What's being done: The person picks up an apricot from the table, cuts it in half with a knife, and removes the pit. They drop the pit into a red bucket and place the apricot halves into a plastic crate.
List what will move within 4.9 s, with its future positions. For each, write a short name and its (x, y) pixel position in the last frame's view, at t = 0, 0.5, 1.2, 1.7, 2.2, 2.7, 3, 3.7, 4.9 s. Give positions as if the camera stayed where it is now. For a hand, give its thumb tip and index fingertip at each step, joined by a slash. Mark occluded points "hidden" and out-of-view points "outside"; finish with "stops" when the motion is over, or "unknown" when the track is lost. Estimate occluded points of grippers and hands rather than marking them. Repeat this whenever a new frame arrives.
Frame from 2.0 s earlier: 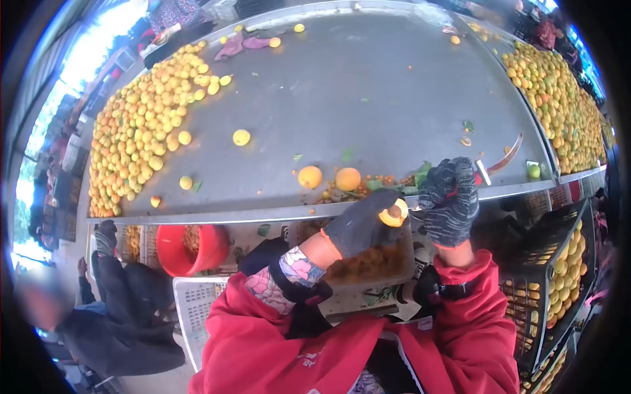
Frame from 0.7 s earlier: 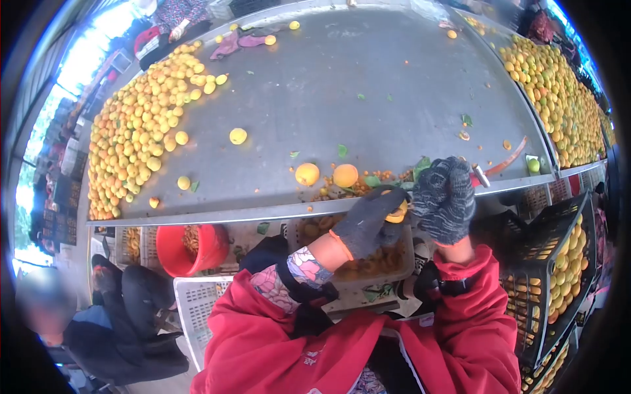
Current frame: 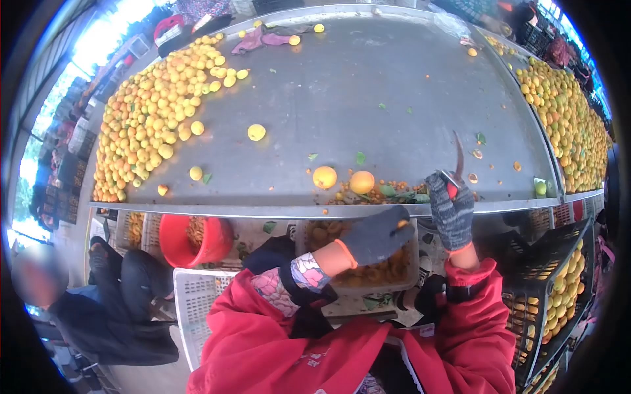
red-handled curved knife: (455, 182) (445, 171) (420, 204) (435, 181) (449, 177) (424, 195) (427, 190) (416, 194) (402, 205)
yellow-orange apricot: (362, 182) (362, 182) (362, 182) (362, 182) (365, 184) (400, 194) (387, 189) (387, 191) (385, 201)
left hand: (407, 230)/(407, 222) (396, 236)/(398, 227) (286, 222)/(296, 215) (300, 218)/(291, 199) (372, 199)/(366, 174) (403, 202)/(406, 181) (391, 208)/(388, 179) (399, 216)/(395, 170) (397, 222)/(391, 188)
right hand: (432, 183)/(434, 178) (428, 176)/(430, 172) (414, 217)/(421, 203) (429, 190)/(436, 182) (438, 192)/(452, 174) (407, 213)/(417, 200) (412, 194)/(414, 192) (403, 211)/(403, 195) (405, 217)/(408, 196)

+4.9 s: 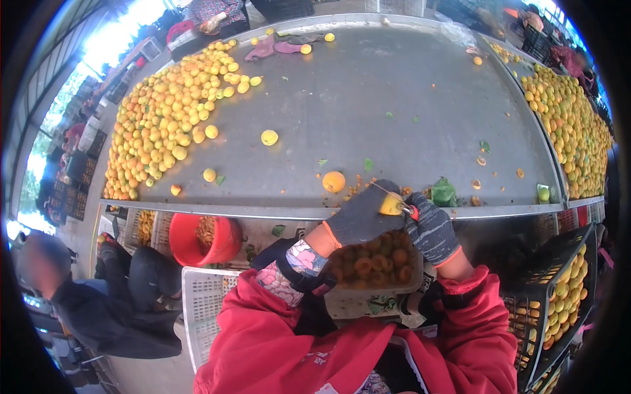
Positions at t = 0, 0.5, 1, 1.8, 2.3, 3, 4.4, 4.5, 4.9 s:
red-handled curved knife: (406, 208) (406, 213) (424, 198) (415, 208) (411, 209) (411, 210) (403, 210) (404, 210) (398, 210)
yellow-orange apricot: (390, 204) (390, 207) (387, 190) (380, 184) (378, 184) (374, 177) (386, 185) (384, 183) (392, 189)
left hand: (401, 223)/(396, 191) (402, 225)/(397, 196) (398, 212)/(399, 181) (388, 201)/(390, 165) (384, 199)/(386, 168) (376, 181)/(384, 166) (381, 179)/(390, 180) (387, 182)/(390, 177) (383, 177)/(399, 186)
right hand: (409, 219)/(412, 200) (402, 221)/(402, 205) (417, 209)/(420, 205) (405, 224)/(413, 214) (404, 221)/(412, 209) (404, 219)/(413, 209) (391, 221)/(398, 219) (393, 221)/(401, 219) (388, 217)/(390, 218)

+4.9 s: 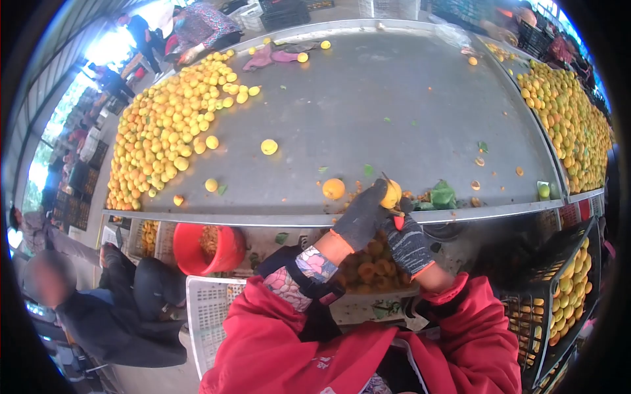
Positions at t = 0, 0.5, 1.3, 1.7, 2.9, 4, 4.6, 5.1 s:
red-handled curved knife: (397, 214) (402, 211) (434, 183) (416, 194) (410, 191) (431, 182) (484, 193) (474, 189)
yellow-orange apricot: (390, 194) (372, 180) (384, 187) (393, 197) (395, 192) (397, 202) (418, 214) (414, 214)
left hand: (381, 182)/(397, 190) (373, 177)/(380, 171) (386, 204)/(385, 172) (386, 200)/(401, 187) (392, 197)/(388, 167) (398, 213)/(403, 196) (414, 215)/(414, 211) (412, 216)/(406, 208)
right hand: (388, 221)/(390, 222) (392, 220)/(395, 219) (416, 193)/(423, 183) (397, 208)/(401, 189) (392, 203)/(393, 188) (413, 194)/(413, 187) (460, 181)/(458, 186) (426, 197)/(437, 177)

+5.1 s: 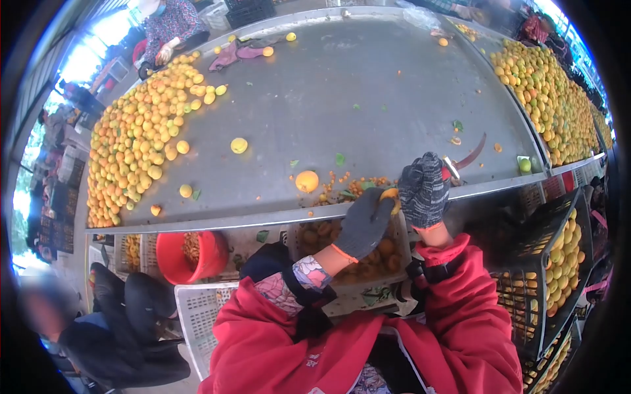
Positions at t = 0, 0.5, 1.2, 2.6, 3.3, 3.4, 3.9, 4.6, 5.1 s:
red-handled curved knife: (453, 169) (459, 158) (408, 163) (462, 173) (467, 172) (465, 170) (458, 166) (448, 164) (451, 155)
yellow-orange apricot: (391, 200) (387, 205) (374, 180) (394, 210) (395, 200) (393, 200) (396, 207) (388, 199) (375, 205)
left hand: (390, 202)/(382, 195) (384, 217)/(387, 196) (376, 184)/(378, 169) (395, 225)/(396, 198) (403, 212)/(398, 189) (400, 209)/(392, 182) (403, 220)/(393, 186) (393, 213)/(387, 188) (376, 207)/(375, 191)
right hand: (403, 181)/(412, 159) (434, 154)/(430, 162) (397, 169)/(395, 167) (434, 167)/(432, 179) (440, 163)/(435, 179) (441, 161)/(434, 176) (436, 154)/(435, 172) (412, 169)/(416, 150) (416, 161)/(414, 157)

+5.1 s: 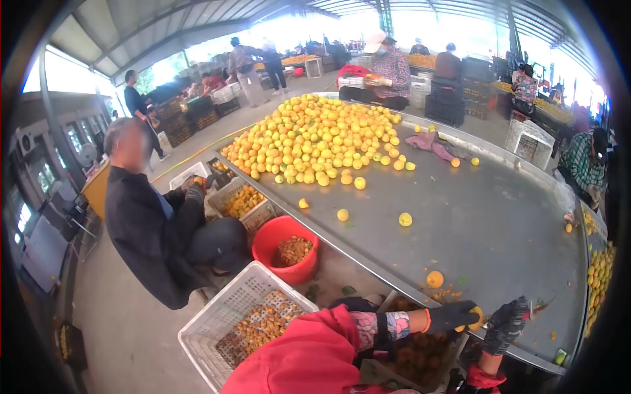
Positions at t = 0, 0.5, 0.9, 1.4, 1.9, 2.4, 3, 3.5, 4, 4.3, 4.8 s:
red-handled curved knife: (530, 311) (485, 313) (480, 317) (481, 320) (505, 311) (488, 311) (490, 311) (497, 310) (488, 310) (486, 308) (497, 307)
yellow-orange apricot: (473, 318) (465, 313) (459, 318) (459, 321) (455, 332) (469, 311) (466, 309) hidden hidden hidden hidden
yellow-orange apricot: (435, 280) (435, 280) (435, 280) (435, 280) (435, 280) (435, 280) (435, 280) (435, 280) (435, 280) (440, 283) (476, 309)
left hand: (476, 318)/(477, 311) (469, 310)/(478, 304) (460, 324)/(474, 314) (462, 318)/(474, 315) (457, 335)/(458, 328) (472, 296)/(471, 308) (469, 311)/(476, 307) (415, 274)/(413, 275) (431, 288)/(440, 265) (435, 286)/(445, 276) (485, 305)/(482, 299)
right hand: (511, 305)/(511, 302) (467, 321)/(476, 304) (471, 320)/(476, 313) (473, 320)/(480, 313) (492, 307)/(491, 306) (476, 309)/(477, 309) (475, 310)/(478, 311) (488, 310)/(489, 311) (482, 312)/(484, 313) (478, 311)/(481, 312) (484, 306)/(487, 300)

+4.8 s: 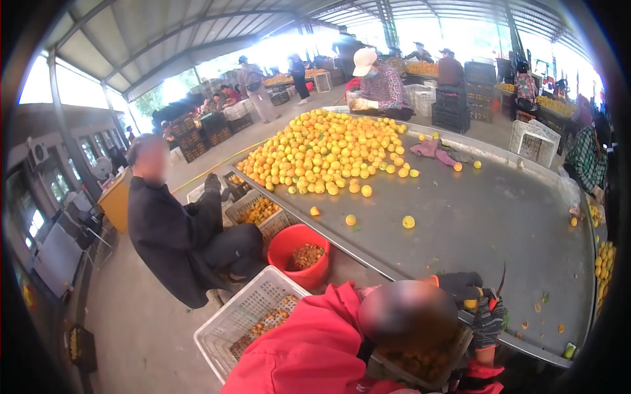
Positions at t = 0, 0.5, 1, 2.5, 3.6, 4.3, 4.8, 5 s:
red-handled curved knife: (495, 298) (505, 295) (498, 294) (474, 296) (473, 294) (476, 290) (484, 289) (488, 289)
yellow-orange apricot: (472, 299) (484, 285) (463, 275) (466, 285) (462, 284) stops
left hand: (479, 294)/(478, 290) (487, 288)/(488, 285) (469, 272)/(471, 271) (466, 304)/(476, 281) (464, 301)/(467, 281) (464, 290)/(468, 278) (465, 276)/(468, 278) (460, 270)/(469, 275)
right hand: (482, 297)/(485, 292) (491, 296)/(494, 287) (487, 296)/(490, 291) (468, 302)/(475, 294) (462, 297)/(466, 289) (457, 306)/(459, 303) (470, 292)/(469, 295) (477, 290)/(474, 293)

